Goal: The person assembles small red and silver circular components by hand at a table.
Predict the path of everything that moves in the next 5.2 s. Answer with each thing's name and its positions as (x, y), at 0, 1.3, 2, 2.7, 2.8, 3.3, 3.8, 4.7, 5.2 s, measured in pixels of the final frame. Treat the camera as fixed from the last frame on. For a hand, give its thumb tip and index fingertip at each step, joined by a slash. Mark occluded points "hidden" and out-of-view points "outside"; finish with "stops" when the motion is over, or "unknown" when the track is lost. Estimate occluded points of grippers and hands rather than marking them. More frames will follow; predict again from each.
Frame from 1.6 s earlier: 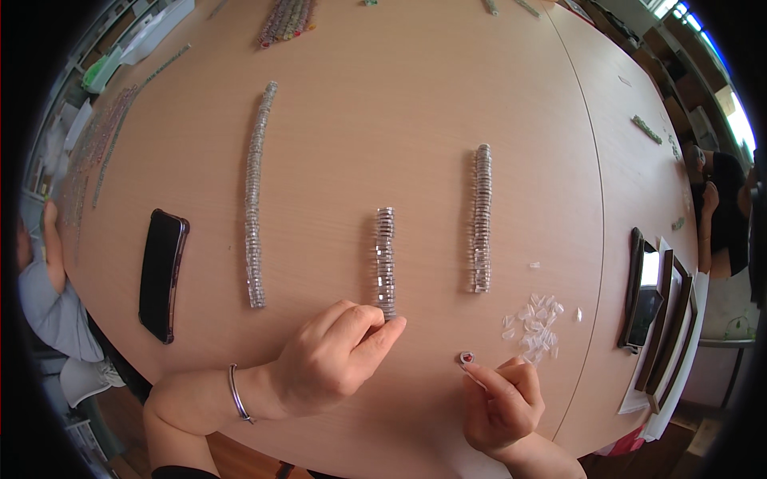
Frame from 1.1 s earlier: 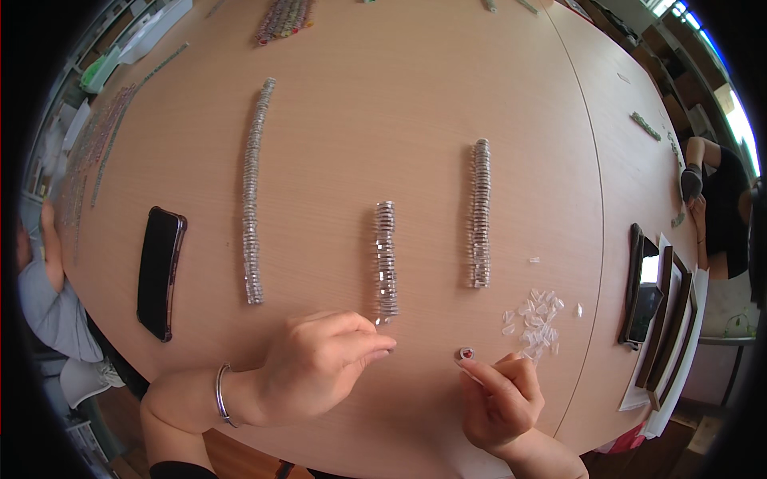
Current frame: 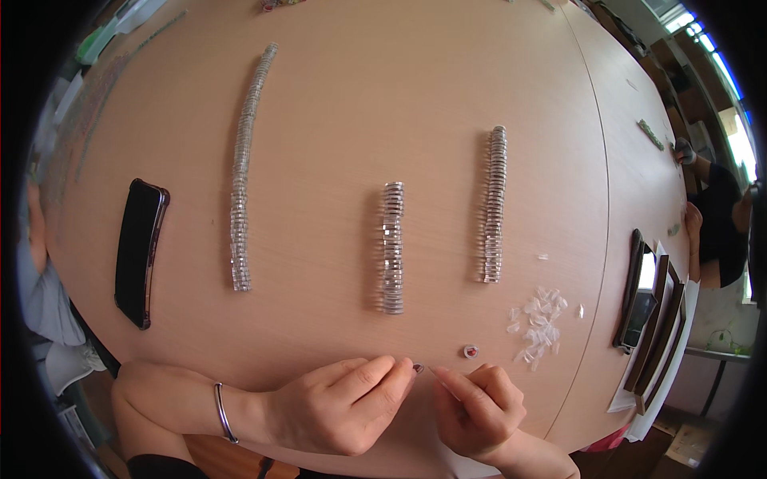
left hand: (387, 388)/(399, 376) (399, 400)/(403, 380) (396, 400)/(406, 379) (397, 401)/(407, 380) (399, 401)/(408, 379) (402, 404)/(407, 383) (403, 403)/(407, 384) (404, 398)/(409, 379) (408, 399)/(412, 379)

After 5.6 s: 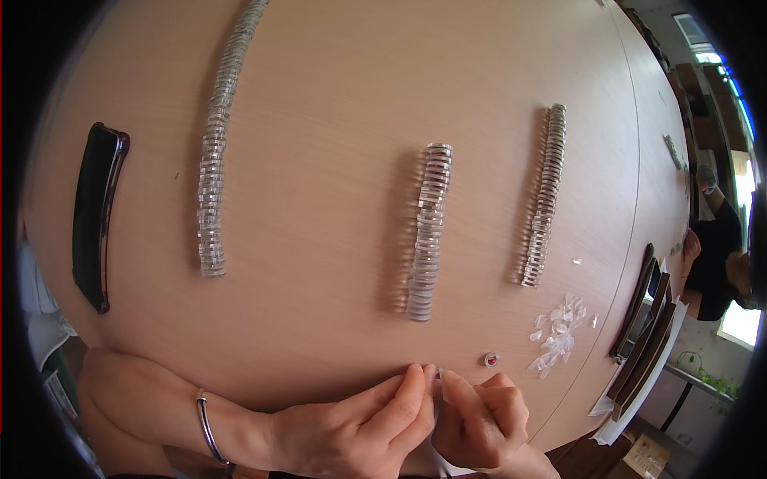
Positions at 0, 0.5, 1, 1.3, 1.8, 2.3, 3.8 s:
red and silver circular component: (439, 374) (441, 371) (444, 370) (441, 370) (438, 373) (446, 366) (474, 355)
thin clear plastic pick: hidden hidden hidden hidden hidden (470, 373) (508, 360)
left hand: (408, 400)/(415, 376) (409, 396)/(418, 375) (411, 396)/(420, 375) (407, 394)/(414, 376) (402, 397)/(413, 376) (407, 390)/(421, 370) (413, 352)/(418, 342)
right hand: (455, 388)/(449, 374) (459, 385)/(454, 373) (461, 393)/(454, 373) (457, 396)/(447, 377) (456, 392)/(447, 374) (475, 377)/(472, 374) (493, 355)/(511, 353)

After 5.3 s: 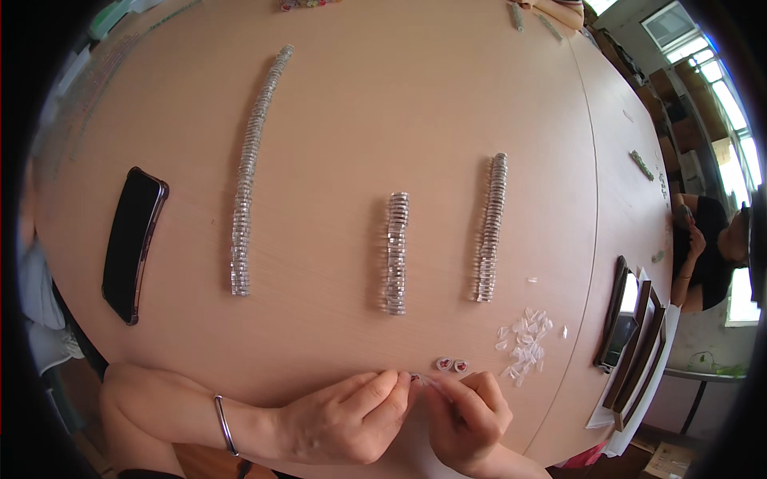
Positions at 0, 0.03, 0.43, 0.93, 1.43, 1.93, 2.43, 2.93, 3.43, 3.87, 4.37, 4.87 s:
red and silver circular component: (443, 364) (443, 364) (443, 364) (443, 364) (443, 364) (443, 364) (443, 364) (443, 364) (453, 344) (459, 334) stops
red and silver circular component: (415, 377) (414, 377) (419, 383) (421, 383) (422, 383) (421, 386) (422, 384) (416, 384) (463, 365) (461, 353) stops
thin clear plastic pick: (427, 381) (426, 381) (428, 382) hidden hidden hidden hidden hidden (478, 386) (479, 372) stops
left hand: (390, 405)/(398, 384) (390, 407)/(398, 384) (392, 415)/(398, 394) (390, 416)/(399, 391) (393, 414)/(399, 393) (393, 414)/(399, 395) (392, 411)/(401, 392) (393, 412)/(396, 394) (420, 388)/(428, 370) (390, 319)/(408, 308) (376, 313)/(384, 307) (400, 361)/(413, 348)
right hand: (432, 386)/(436, 374) (431, 386)/(435, 374) (435, 392)/(433, 380) (436, 395)/(426, 386) (441, 401)/(431, 384) (440, 401)/(433, 389) (441, 403)/(429, 387) (440, 402)/(425, 386) (463, 387)/(471, 377) (473, 371)/(485, 366) (470, 371)/(481, 365) (465, 375)/(476, 367)

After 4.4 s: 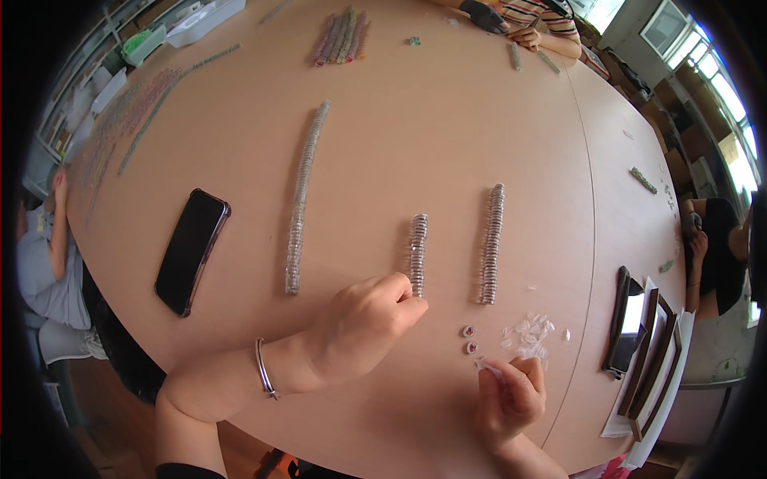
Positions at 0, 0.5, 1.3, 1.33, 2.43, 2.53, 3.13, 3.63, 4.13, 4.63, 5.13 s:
thin clear plastic pick: (488, 368) (485, 371) (478, 374) (478, 374) (445, 379) hidden hidden hidden hidden hidden hidden
left hand: (400, 314)/(407, 309) (420, 355)/(430, 345) (416, 371)/(414, 362) (414, 370)/(414, 362) (411, 401)/(418, 383) stops
right hand: (481, 368)/(488, 358) (476, 372)/(483, 360) (469, 376)/(476, 362) (469, 376)/(476, 362) (451, 389)/(445, 371) (448, 387)/(442, 371) (451, 390)/(445, 375) (452, 386)/(444, 372) (451, 401)/(441, 378) (448, 385)/(443, 372) (450, 390)/(445, 374)

